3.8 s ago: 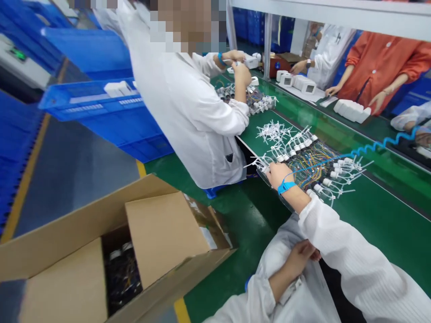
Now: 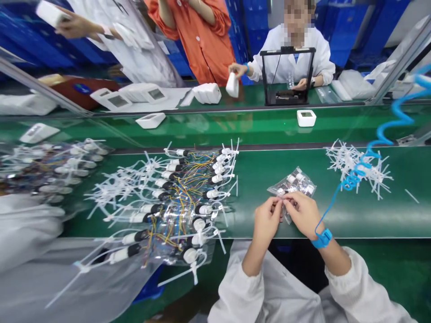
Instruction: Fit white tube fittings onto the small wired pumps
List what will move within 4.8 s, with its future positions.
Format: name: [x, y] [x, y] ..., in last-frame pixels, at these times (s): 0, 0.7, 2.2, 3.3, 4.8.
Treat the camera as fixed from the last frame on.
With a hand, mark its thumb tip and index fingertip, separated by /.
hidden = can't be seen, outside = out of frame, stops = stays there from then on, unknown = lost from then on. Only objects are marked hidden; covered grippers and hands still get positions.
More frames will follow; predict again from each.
small clear plastic bag: [294, 187] [293, 190] [291, 194] [297, 221] [290, 225]
bunch of small wired pumps: [296, 186] [294, 188] [293, 193] [292, 209] [286, 211]
left hand: [283, 202]/[284, 203] [287, 209]/[284, 213] [289, 211]/[282, 217] [304, 215]/[299, 227] [293, 233]/[286, 246]
right hand: [286, 201]/[280, 200] [284, 205]/[281, 210] [285, 221]/[283, 214] [302, 228]/[306, 233] [291, 229]/[299, 237]

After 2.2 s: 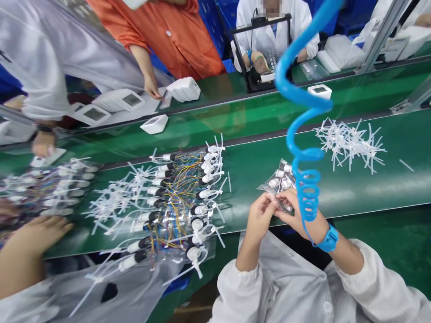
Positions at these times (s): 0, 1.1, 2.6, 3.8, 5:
small clear plastic bag: [281, 182] [286, 208] [280, 213] [276, 202] [278, 192]
bunch of small wired pumps: [283, 180] [281, 198] [275, 200] [276, 201] [280, 190]
left hand: [280, 199]/[275, 206] [291, 202]/[289, 214] [284, 220]/[278, 233] [258, 216]/[260, 212] [275, 204]/[272, 206]
right hand: [277, 209]/[274, 203] [291, 214]/[296, 218] [281, 217]/[290, 223] [293, 199]/[299, 205] [286, 174]/[285, 164]

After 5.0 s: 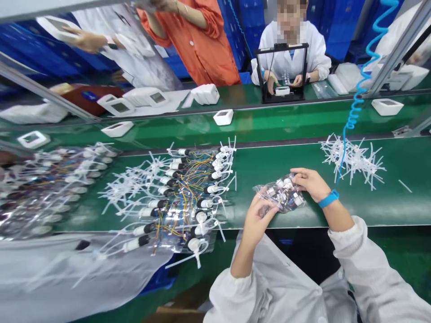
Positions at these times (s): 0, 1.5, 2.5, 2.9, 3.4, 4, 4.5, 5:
small clear plastic bag: [281, 196] [306, 127] [316, 211] [311, 209] [308, 221] [286, 242] [287, 239] [291, 236]
bunch of small wired pumps: [283, 195] [296, 164] stops
left hand: [277, 206]/[273, 209] [276, 192]/[277, 190] [290, 224]/[289, 218] [297, 236]/[296, 241] [281, 227]/[285, 227] [267, 222]/[269, 232] [274, 222]/[272, 219] [275, 218]/[272, 208]
right hand: [290, 180]/[289, 171] [305, 101]/[307, 97] [340, 200]/[342, 196] [309, 215]/[299, 206] [297, 237]/[291, 213] [300, 223]/[297, 213] [302, 223]/[296, 214] [309, 217]/[300, 206]

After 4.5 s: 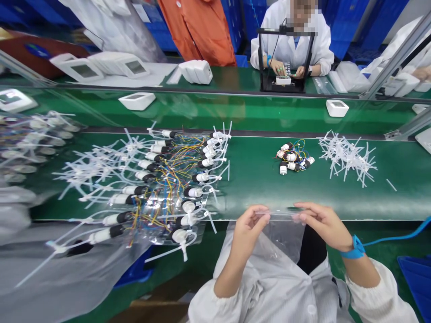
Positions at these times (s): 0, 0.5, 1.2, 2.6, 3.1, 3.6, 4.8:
small clear plastic bag: [281, 232] [288, 227] [323, 222] [377, 221] [364, 222] [346, 218] [363, 190]
left hand: [269, 214]/[266, 212] [271, 211]/[268, 201] [306, 214]/[307, 219] [332, 212]/[329, 220] [328, 206]/[323, 208] [329, 227]/[345, 224] [309, 209]/[311, 203]
right hand: [298, 216]/[292, 207] [305, 211]/[296, 200] [317, 218]/[306, 199] [370, 216]/[361, 191] [354, 216]/[346, 197] [350, 230]/[333, 200] [378, 203]/[366, 197]

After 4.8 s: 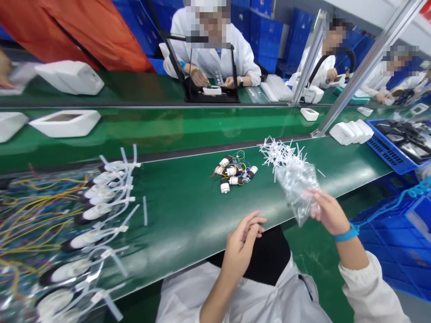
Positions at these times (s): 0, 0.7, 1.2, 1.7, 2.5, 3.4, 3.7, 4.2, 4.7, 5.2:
small clear plastic bag: [298, 188] [314, 148] stops
white tube fitting: hidden hidden hidden hidden [299, 162] [299, 153] [298, 155] [320, 132] [321, 151] [317, 152]
right hand: [312, 194]/[305, 190] [325, 149]/[326, 148] [288, 164]/[292, 156] [295, 156]/[296, 154] [294, 165]/[298, 164] [303, 156]/[299, 155] [301, 155]/[298, 157] [325, 133]/[321, 133] [323, 148]/[320, 149] [323, 153]/[323, 148]

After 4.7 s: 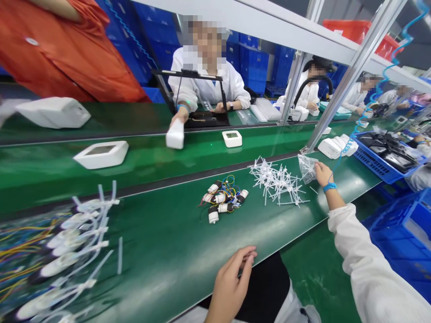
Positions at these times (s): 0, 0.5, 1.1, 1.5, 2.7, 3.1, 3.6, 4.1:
left hand: [250, 258]/[255, 252] [245, 257]/[252, 248] [206, 246]/[212, 235] [212, 235]/[211, 226] [205, 228]/[204, 235] [212, 210]/[215, 216] [226, 220]/[223, 219] [221, 220]/[222, 221]
right hand: [313, 164]/[310, 164] [313, 169]/[312, 164] [227, 199]/[221, 195] [232, 197]/[227, 193] [241, 218]/[231, 222] [226, 218]/[223, 216] [226, 218]/[229, 220] [228, 215]/[228, 218]

